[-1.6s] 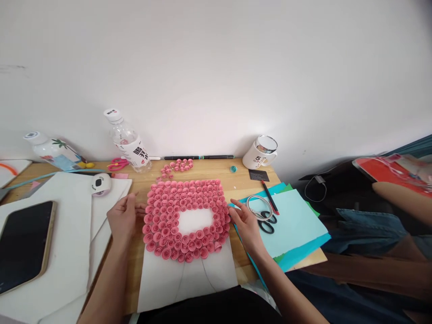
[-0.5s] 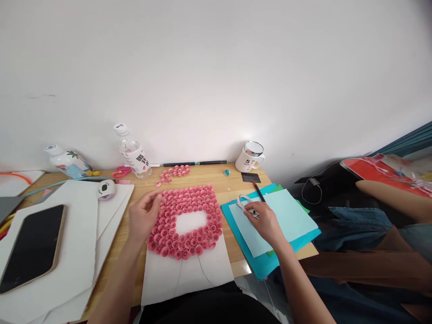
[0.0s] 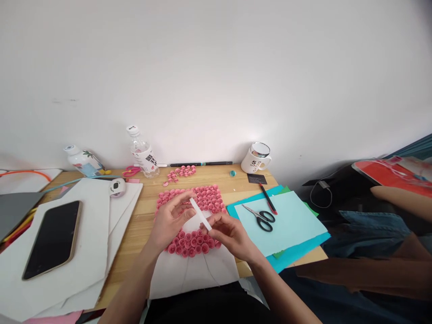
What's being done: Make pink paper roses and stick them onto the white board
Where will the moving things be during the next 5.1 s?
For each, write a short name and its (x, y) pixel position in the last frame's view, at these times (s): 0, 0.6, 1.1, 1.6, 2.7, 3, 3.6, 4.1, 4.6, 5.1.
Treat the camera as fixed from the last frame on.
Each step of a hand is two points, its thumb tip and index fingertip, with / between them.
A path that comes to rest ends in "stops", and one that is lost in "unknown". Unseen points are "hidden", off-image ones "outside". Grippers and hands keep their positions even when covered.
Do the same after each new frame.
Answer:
roll of white double-sided tape: (200, 214) (202, 210) (205, 212) (210, 216) (210, 215) (211, 210) (209, 209) (222, 199) stops
left hand: (197, 208)/(195, 193) (202, 221)/(196, 190) (202, 220)/(196, 190) (210, 228)/(199, 188) (202, 215)/(199, 197) (204, 214)/(204, 202) (198, 210)/(199, 213) (193, 210)/(194, 215) (186, 208)/(185, 213) (183, 213)/(184, 218)
right hand: (211, 233)/(208, 230) (208, 233)/(203, 231) (211, 232)/(208, 235) (211, 234)/(203, 224) (224, 213)/(215, 227) (211, 227)/(211, 236) (209, 223)/(210, 231) (223, 212)/(220, 215) (218, 210)/(215, 212) (217, 212)/(213, 214)

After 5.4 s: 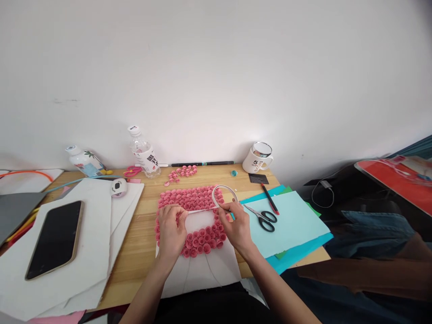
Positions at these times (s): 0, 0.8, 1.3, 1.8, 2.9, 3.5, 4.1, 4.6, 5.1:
roll of white double-sided tape: (225, 198) (211, 201) (212, 199) (211, 199) (223, 188) (220, 197) (218, 194) (254, 179) (239, 187)
strip of white tape: hidden (173, 174) (177, 174) (189, 175) (166, 158) (164, 165) (177, 161) (164, 173) (170, 245)
strip of white tape: hidden hidden hidden hidden hidden hidden hidden (189, 201) (203, 207)
left hand: (185, 211)/(186, 217) (202, 210)/(173, 181) (201, 208)/(178, 182) (199, 209)/(181, 186) (185, 202)/(163, 178) (187, 205)/(166, 180) (195, 209)/(176, 182) (177, 207)/(161, 181) (184, 213)/(190, 214)
right hand: (221, 210)/(218, 211) (209, 213)/(205, 207) (207, 214)/(203, 210) (205, 213)/(202, 209) (223, 202)/(217, 203) (218, 206)/(214, 208) (226, 200)/(225, 206) (250, 186)/(248, 187) (222, 196)/(213, 194)

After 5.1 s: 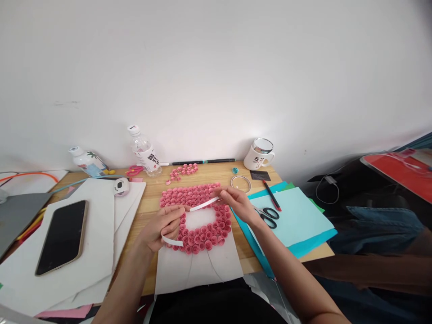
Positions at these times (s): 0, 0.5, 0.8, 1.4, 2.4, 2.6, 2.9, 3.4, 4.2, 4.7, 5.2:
strip of white tape: (171, 241) (171, 241) (164, 241) (166, 227) hidden hidden hidden hidden (179, 267) stops
strip of white tape: (204, 204) (201, 207) (197, 204) (199, 211) stops
left hand: (185, 210)/(191, 211) (182, 212)/(190, 209) (176, 207)/(184, 205) (152, 202)/(163, 195) (188, 230)/(193, 231) (187, 230)/(193, 227) (189, 227)/(193, 226) (193, 228)/(195, 228) (197, 229)/(195, 223) (197, 229)/(194, 224) (197, 230)/(193, 226)
right hand: (223, 193)/(214, 191) (218, 204)/(214, 208) (211, 203)/(206, 202) (212, 210)/(210, 208) (208, 212)/(207, 212) stops

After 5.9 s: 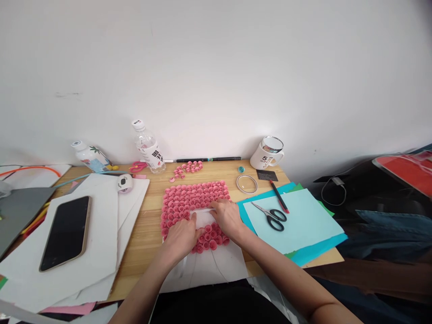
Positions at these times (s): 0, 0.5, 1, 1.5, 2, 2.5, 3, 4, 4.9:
strip of white tape: (184, 266) (185, 262) (190, 253) (190, 254) (195, 247) hidden hidden (170, 234) (139, 230)
strip of white tape: (202, 210) (201, 209) (201, 209) (201, 209) (210, 206) hidden hidden (203, 207) (203, 207)
left hand: (202, 229)/(196, 221) (202, 225)/(197, 219) (210, 219)/(208, 220) (208, 221)/(207, 218) (206, 214)/(204, 222) (213, 208)/(213, 210) (214, 205)/(214, 205) (166, 196)/(174, 200) (140, 200)/(147, 198)
right hand: (214, 211)/(212, 209) (219, 214)/(214, 215) (215, 214)/(210, 210) (218, 215)/(211, 210) (225, 215)/(219, 212) (241, 217)/(228, 204) (241, 230)/(232, 215) (229, 233)/(222, 231) (222, 210)/(219, 212)

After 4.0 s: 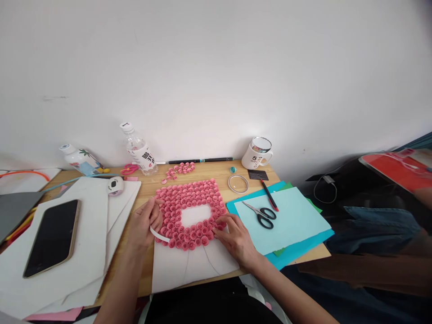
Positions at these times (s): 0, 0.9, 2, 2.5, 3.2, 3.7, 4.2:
strip of white tape: (158, 236) (128, 233) (134, 231) stops
left hand: (155, 198)/(163, 202) (130, 202)/(136, 200) (137, 202)/(141, 201) stops
right hand: (219, 233)/(211, 231) (212, 210)/(209, 213) (211, 207)/(207, 209) (211, 207)/(208, 209) (212, 207)/(208, 209) (211, 208)/(208, 210) (212, 208)/(209, 205)

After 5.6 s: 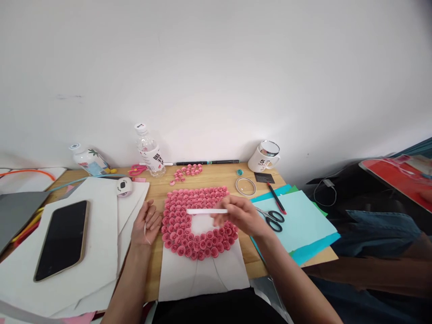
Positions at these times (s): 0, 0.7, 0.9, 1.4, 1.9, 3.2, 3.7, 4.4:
strip of white tape: (145, 229) (196, 223) (204, 228) (202, 223) (206, 215) (208, 220) (211, 218) (197, 222)
left hand: (148, 203)/(152, 203) (193, 211)/(193, 205) (203, 219)/(202, 211) (200, 216)/(198, 213) (199, 212)/(199, 206) (206, 222)/(209, 228) (206, 216)/(208, 220) (192, 223)/(185, 193)
right hand: (228, 208)/(229, 215) (267, 273)/(265, 271) (233, 229)/(227, 224) (213, 221)/(212, 223) (215, 217)/(217, 224) (211, 223)/(215, 230) (213, 220)/(219, 225) (206, 225)/(199, 221)

